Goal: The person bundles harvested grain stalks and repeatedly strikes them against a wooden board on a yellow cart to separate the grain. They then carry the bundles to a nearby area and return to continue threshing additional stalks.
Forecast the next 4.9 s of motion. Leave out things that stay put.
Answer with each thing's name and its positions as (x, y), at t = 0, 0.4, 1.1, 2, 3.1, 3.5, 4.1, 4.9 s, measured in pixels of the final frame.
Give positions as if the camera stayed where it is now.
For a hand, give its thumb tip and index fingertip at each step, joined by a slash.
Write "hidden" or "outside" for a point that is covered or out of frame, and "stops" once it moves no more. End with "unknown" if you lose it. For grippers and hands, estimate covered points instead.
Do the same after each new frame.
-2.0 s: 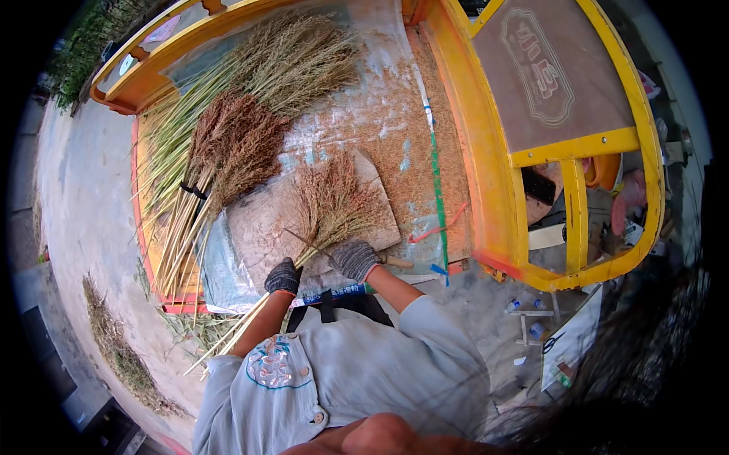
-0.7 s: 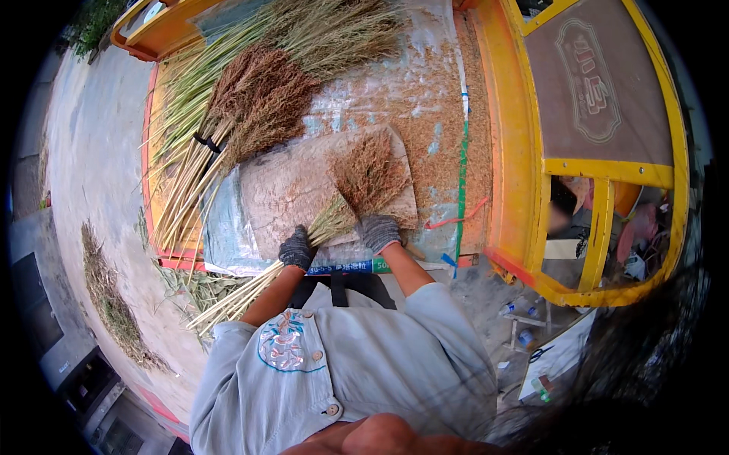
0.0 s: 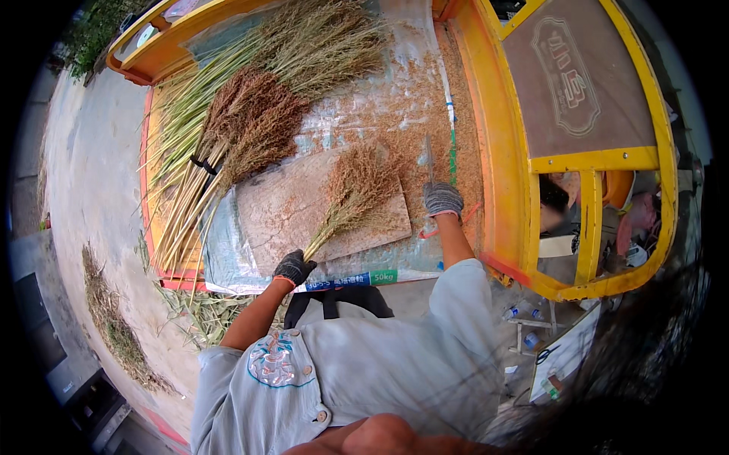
small bunch of sorghum stalks: (337, 218) (329, 219) (320, 228) (322, 223) (320, 214) (318, 216) (318, 218) (323, 220)
knife with wooden handle: (432, 180) (334, 222) (420, 173) (401, 180) (324, 227) (403, 181) (405, 184) (394, 189)
left hand: (316, 263)/(303, 259) (310, 260)/(293, 260) (294, 275)/(279, 275) (299, 258)/(287, 255) (294, 252)/(281, 250) (293, 255)/(281, 253) (292, 256)/(279, 254) (298, 259)/(288, 259)
right hand: (420, 184)/(427, 192) (341, 233)/(345, 227) (412, 177)/(420, 179) (393, 184)/(402, 186) (336, 231)/(341, 227) (398, 186)/(404, 190) (398, 189)/(404, 191) (385, 199)/(395, 201)

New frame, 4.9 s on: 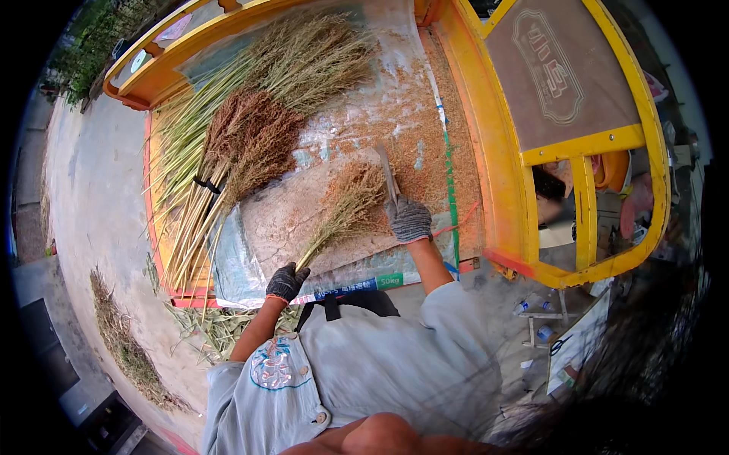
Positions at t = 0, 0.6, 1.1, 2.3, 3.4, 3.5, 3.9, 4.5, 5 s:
small bunch of sorghum stalks: (328, 231) (319, 240) (337, 229) (346, 229) (346, 234) (349, 235) (346, 235) (340, 230) (335, 224)
knife with wooden handle: (394, 196) (389, 186) (349, 260) (388, 183) (378, 219) (356, 252) (343, 240) (354, 247) (363, 195)
left hand: (306, 270)/(297, 271) (307, 274)/(307, 286) (322, 258)/(328, 273) (323, 273)/(325, 282) (320, 270)/(327, 287) (323, 269)/(331, 284) (334, 282)/(322, 276) (326, 273)/(326, 286) (322, 272)/(321, 287)
right hand: (386, 206)/(396, 207) (386, 196)/(393, 196) (352, 268)/(355, 259) (392, 188)/(397, 188) (379, 228)/(387, 222) (365, 257)/(370, 251) (346, 251)/(354, 247) (361, 255)/(367, 252) (367, 200)/(373, 198)

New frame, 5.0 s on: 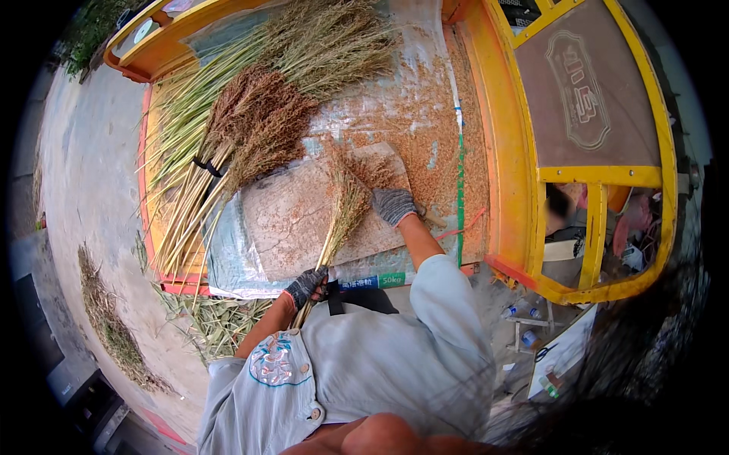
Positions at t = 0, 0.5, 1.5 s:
knife with wooden handle: (371, 191) (372, 237) (403, 208)
left hand: (326, 269)/(324, 283) (321, 275)/(324, 293) (303, 278)/(307, 297)
right hand: (376, 197)/(381, 194) (372, 242)/(381, 237) (397, 218)/(406, 217)

